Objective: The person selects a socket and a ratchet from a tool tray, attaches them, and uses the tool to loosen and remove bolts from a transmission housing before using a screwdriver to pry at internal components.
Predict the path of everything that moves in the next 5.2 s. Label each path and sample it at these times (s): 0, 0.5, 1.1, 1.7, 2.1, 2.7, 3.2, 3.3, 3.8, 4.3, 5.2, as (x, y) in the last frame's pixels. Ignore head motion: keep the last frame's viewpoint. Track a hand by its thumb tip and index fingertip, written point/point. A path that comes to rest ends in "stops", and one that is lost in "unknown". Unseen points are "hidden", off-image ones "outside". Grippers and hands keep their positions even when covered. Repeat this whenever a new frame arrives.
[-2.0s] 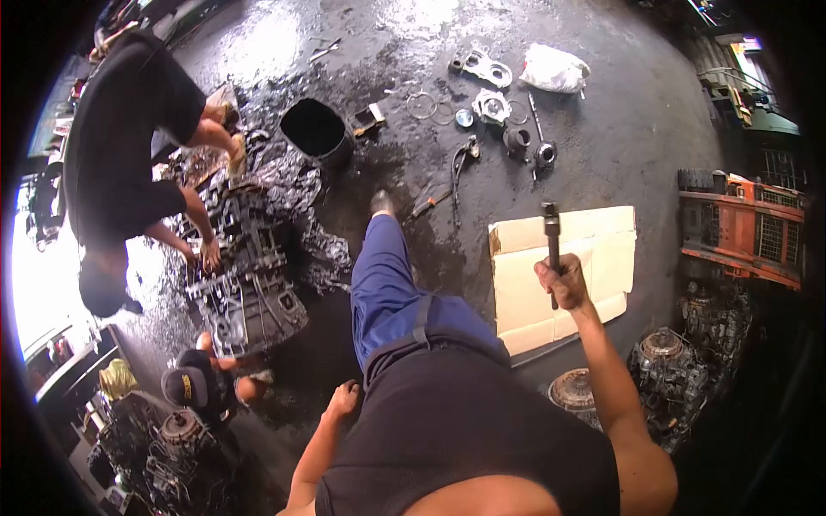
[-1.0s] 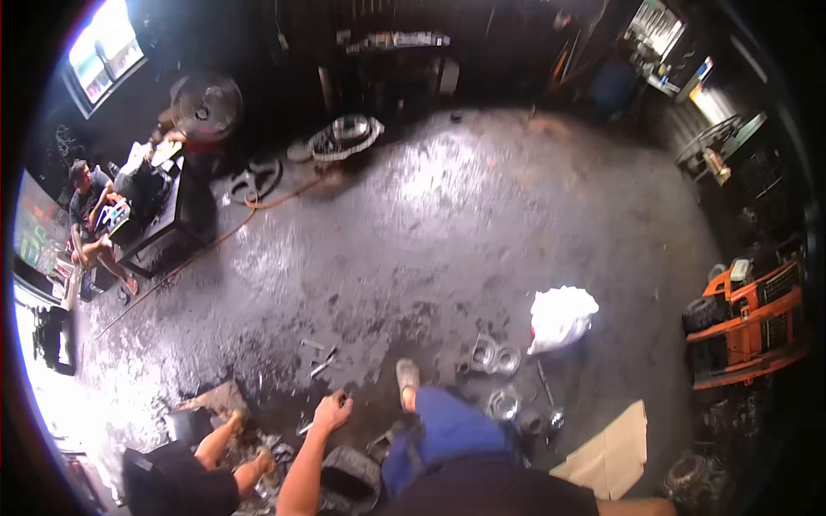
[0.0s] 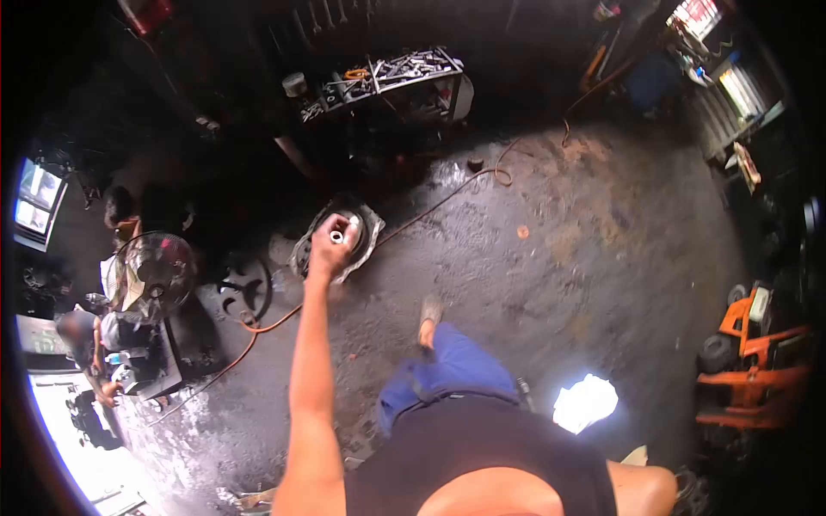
slim steel ratchet wrench: (562, 347) (537, 187) (540, 137) hidden hidden hidden hidden hidden hidden hidden hidden
long steel socket extension: (337, 236) (394, 96) (386, 50) (379, 5) (369, 63) (581, 481) outside outside outside outside hidden
large oval-head ratchet wrench: hidden hidden (397, 55) outside (345, 46) (452, 464) outside outside outside outside hidden
left hand: (354, 228)/(350, 230) (397, 94)/(393, 97) (396, 67)/(397, 65) outside/(387, 1) (368, 45)/(369, 53) (561, 497)/(562, 482) outside outside outside outside unknown
right hand: (530, 427)/(534, 432) (532, 195)/(546, 213) (543, 139)/(554, 150) (424, 49)/(426, 48) (356, 16)/(343, 39) (424, 498)/(436, 490) outside outside outside outside unknown

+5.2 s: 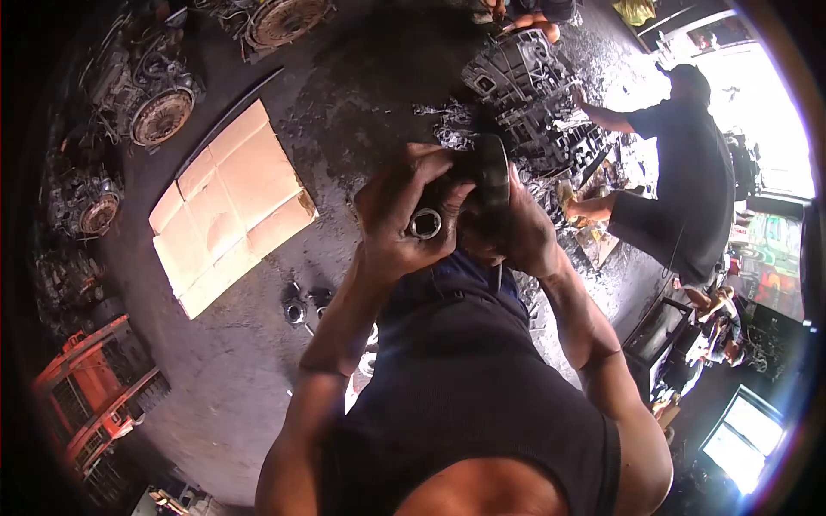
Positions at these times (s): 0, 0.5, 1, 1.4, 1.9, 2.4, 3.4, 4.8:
long steel socket extension: (425, 224) (425, 123) (445, 150) (447, 152) (422, 182) (387, 177) outside outside
large oval-head ratchet wrench: (493, 206) (509, 170) (525, 170) (521, 196) (485, 194) (440, 170) outside outside
left hand: (471, 178)/(457, 154) (489, 111)/(486, 82) (512, 137)/(500, 117) (502, 149)/(506, 138) (471, 175)/(469, 168) (424, 165)/(422, 164) outside outside
right hand: (514, 164)/(460, 214) (548, 103)/(514, 161) (560, 133)/(499, 176) (526, 149)/(500, 202) (474, 201)/(479, 196) (441, 189)/(441, 173) outside/(453, 2) outside

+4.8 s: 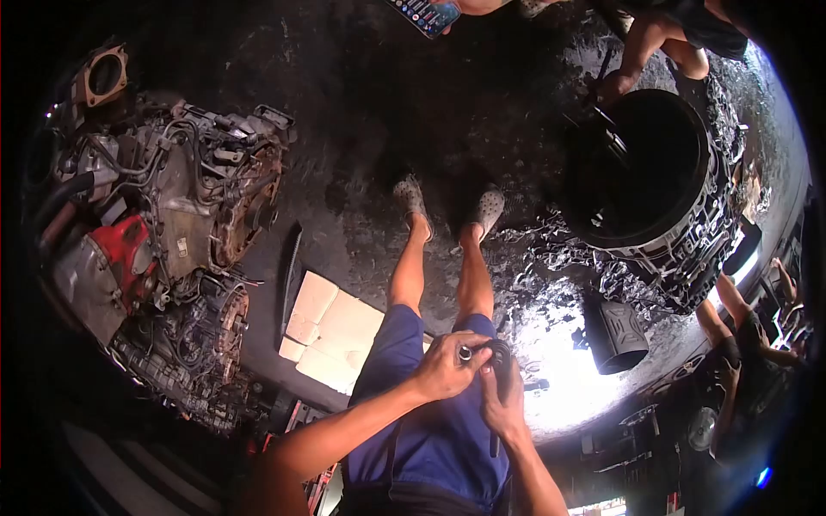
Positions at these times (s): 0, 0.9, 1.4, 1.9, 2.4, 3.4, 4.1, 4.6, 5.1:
long steel socket extension: (465, 353) (427, 306) (449, 252) (493, 302) (437, 312) (413, 307) (404, 311) (402, 328) (383, 316)
large oval-head ratchet wrench: (498, 384) (480, 339) (513, 302) (508, 318) (484, 305) (434, 311) (422, 318) (427, 324) (404, 323)
left hand: (486, 351)/(484, 342) (461, 294)/(465, 291) (494, 241)/(500, 236) (533, 309)/(540, 273) (478, 318)/(496, 279) (451, 296)/(475, 276) (439, 298)/(462, 287) (437, 318)/(455, 299) (415, 323)/(439, 302)
right hand: (484, 366)/(495, 355) (486, 362)/(480, 377) (515, 335)/(501, 356) (498, 359)/(496, 373) (499, 319)/(518, 293) (480, 313)/(498, 299) (466, 320)/(479, 311) (453, 333)/(467, 331) (485, 346)/(495, 339)

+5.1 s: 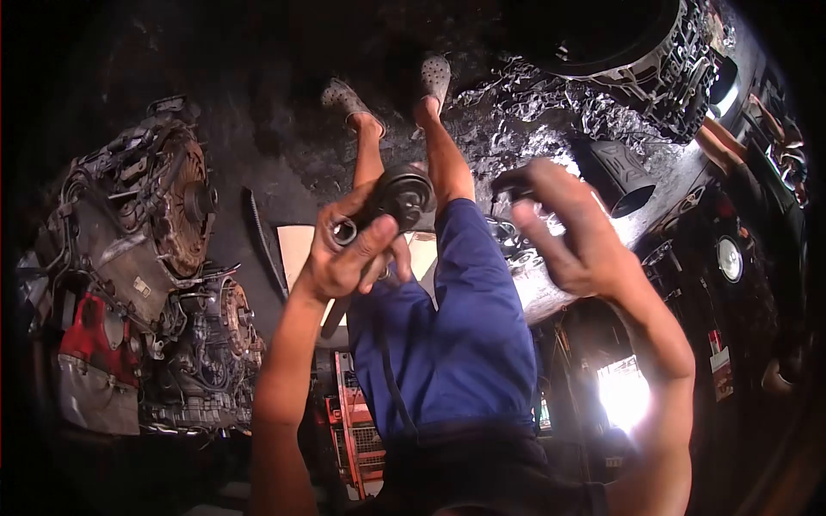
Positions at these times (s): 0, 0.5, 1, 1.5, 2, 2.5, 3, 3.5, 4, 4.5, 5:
long steel socket extension: (343, 232) (376, 236) (400, 227) hidden hidden hidden hidden (454, 18) (451, 14) (448, 11) (462, 18)
large oval-head ratchet wrench: (377, 230) (422, 208) (423, 194) (491, 204) (572, 141) (497, 37) (493, 13) (460, 21) (463, 26) (474, 41) (486, 47)
left hand: (392, 222)/(414, 179) (437, 221)/(446, 199) (448, 207)/(445, 190) (493, 207)/(483, 205) (587, 123)/(571, 113) (501, 9)/(512, 32) (492, 3)/(496, 12) outside/(473, 9) outside/(452, 7) (470, 13)/(466, 16) (482, 22)/(474, 22)
right hand: (511, 215)/(516, 201) (470, 206)/(449, 160) (475, 206)/(476, 182) (515, 212)/(518, 189) (596, 127)/(592, 116) (536, 15)/(515, 18) (507, 7)/(497, 5) (460, 39)/(448, 36) (459, 41)/(460, 38) (473, 58)/(461, 64) (482, 64)/(481, 72)

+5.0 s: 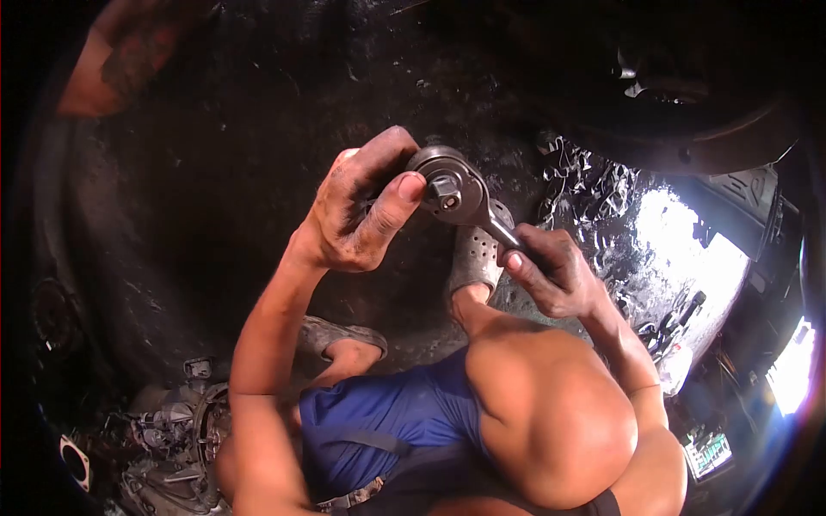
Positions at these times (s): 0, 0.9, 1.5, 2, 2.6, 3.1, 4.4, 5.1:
long steel socket extension: (368, 206) (272, 173) (322, 240) (322, 239) hidden hidden (370, 246) (308, 228)
large oval-head ratchet wrench: (492, 222) (503, 256) (485, 215) (477, 234) (463, 241) (448, 226) (456, 210) (439, 191)
left hand: (423, 181)/(416, 182) (394, 267)/(396, 194) (398, 255)/(394, 169) (387, 244)/(379, 200) (373, 231)/(380, 199) (373, 219)/(360, 164) (365, 166)/(396, 134) (348, 165)/(370, 121)
right hand: (510, 262)/(519, 268) (545, 251)/(547, 226) (529, 231)/(534, 206) (515, 250)/(517, 227) (487, 265)/(489, 233) (462, 258)/(469, 248) (457, 244)/(474, 236) (455, 238)/(464, 237)

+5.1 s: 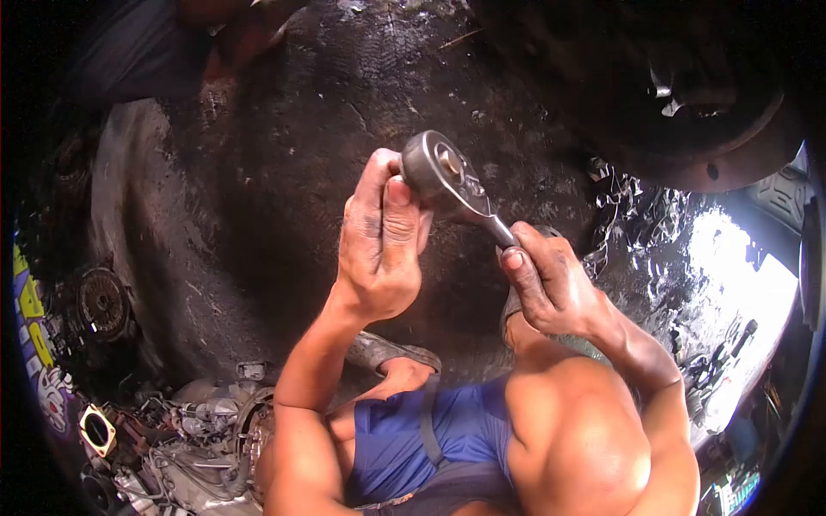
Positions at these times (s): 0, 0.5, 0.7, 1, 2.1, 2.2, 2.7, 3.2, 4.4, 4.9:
long steel socket extension: (371, 243) (338, 232) (326, 227) (330, 237) (400, 220) (397, 221) (405, 214) (392, 216) (370, 211) (392, 165)
large oval-head ratchet wrench: (485, 217) (484, 215) (497, 226) (500, 228) (477, 219) (488, 212) (482, 213) (465, 209) (503, 207) (499, 191)
left hand: (405, 192)/(423, 155) (431, 187)/(422, 183) (438, 199)/(428, 182) (443, 205)/(433, 211) (403, 151)/(423, 174) (397, 160)/(419, 159) (437, 182)/(463, 139) (442, 198)/(431, 140) (353, 161)/(397, 165) (333, 133)/(390, 136)
right hand: (501, 259)/(512, 260) (500, 259)/(501, 272) (510, 265)/(504, 280) (514, 277)/(506, 293) (505, 236)/(508, 299) (508, 229)/(514, 295) (508, 229)/(531, 295) (499, 253)/(493, 263) (515, 231)/(526, 242) (507, 209)/(523, 213)

